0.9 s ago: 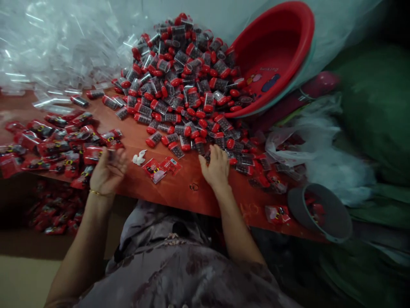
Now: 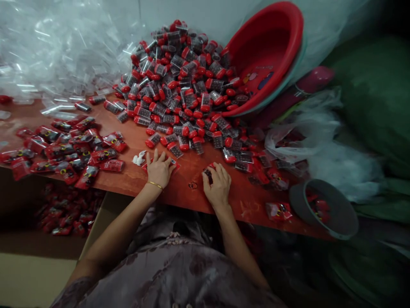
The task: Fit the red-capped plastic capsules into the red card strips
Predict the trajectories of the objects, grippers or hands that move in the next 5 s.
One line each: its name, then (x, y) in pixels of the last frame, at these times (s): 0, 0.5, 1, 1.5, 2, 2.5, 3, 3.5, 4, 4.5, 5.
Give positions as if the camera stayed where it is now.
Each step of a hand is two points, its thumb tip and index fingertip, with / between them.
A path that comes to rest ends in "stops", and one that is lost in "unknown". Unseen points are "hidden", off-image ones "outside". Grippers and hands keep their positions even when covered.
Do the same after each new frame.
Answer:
red printed card sleeve: (174, 166) (175, 165) (186, 170) (193, 172) (191, 176) (187, 175) (194, 165) (196, 163) (189, 165) (187, 169) (188, 171)
left hand: (175, 165)/(172, 161) (174, 164)/(173, 162) (190, 177)/(186, 165) (194, 174)/(192, 175) (193, 177)/(193, 179) (184, 174)/(184, 178) (183, 167)/(186, 156) (186, 164)/(186, 164) (193, 166)/(192, 166) (192, 174)/(192, 173) (186, 166)/(182, 173)
right hand: (204, 174)/(206, 168) (206, 174)/(206, 169) (197, 177)/(192, 174) (208, 178)/(203, 169) (202, 175)/(196, 182) (202, 163)/(197, 169) (206, 158)/(201, 164) (209, 157)/(204, 162) (199, 166)/(194, 168) (196, 171)/(192, 182) (205, 166)/(212, 170)

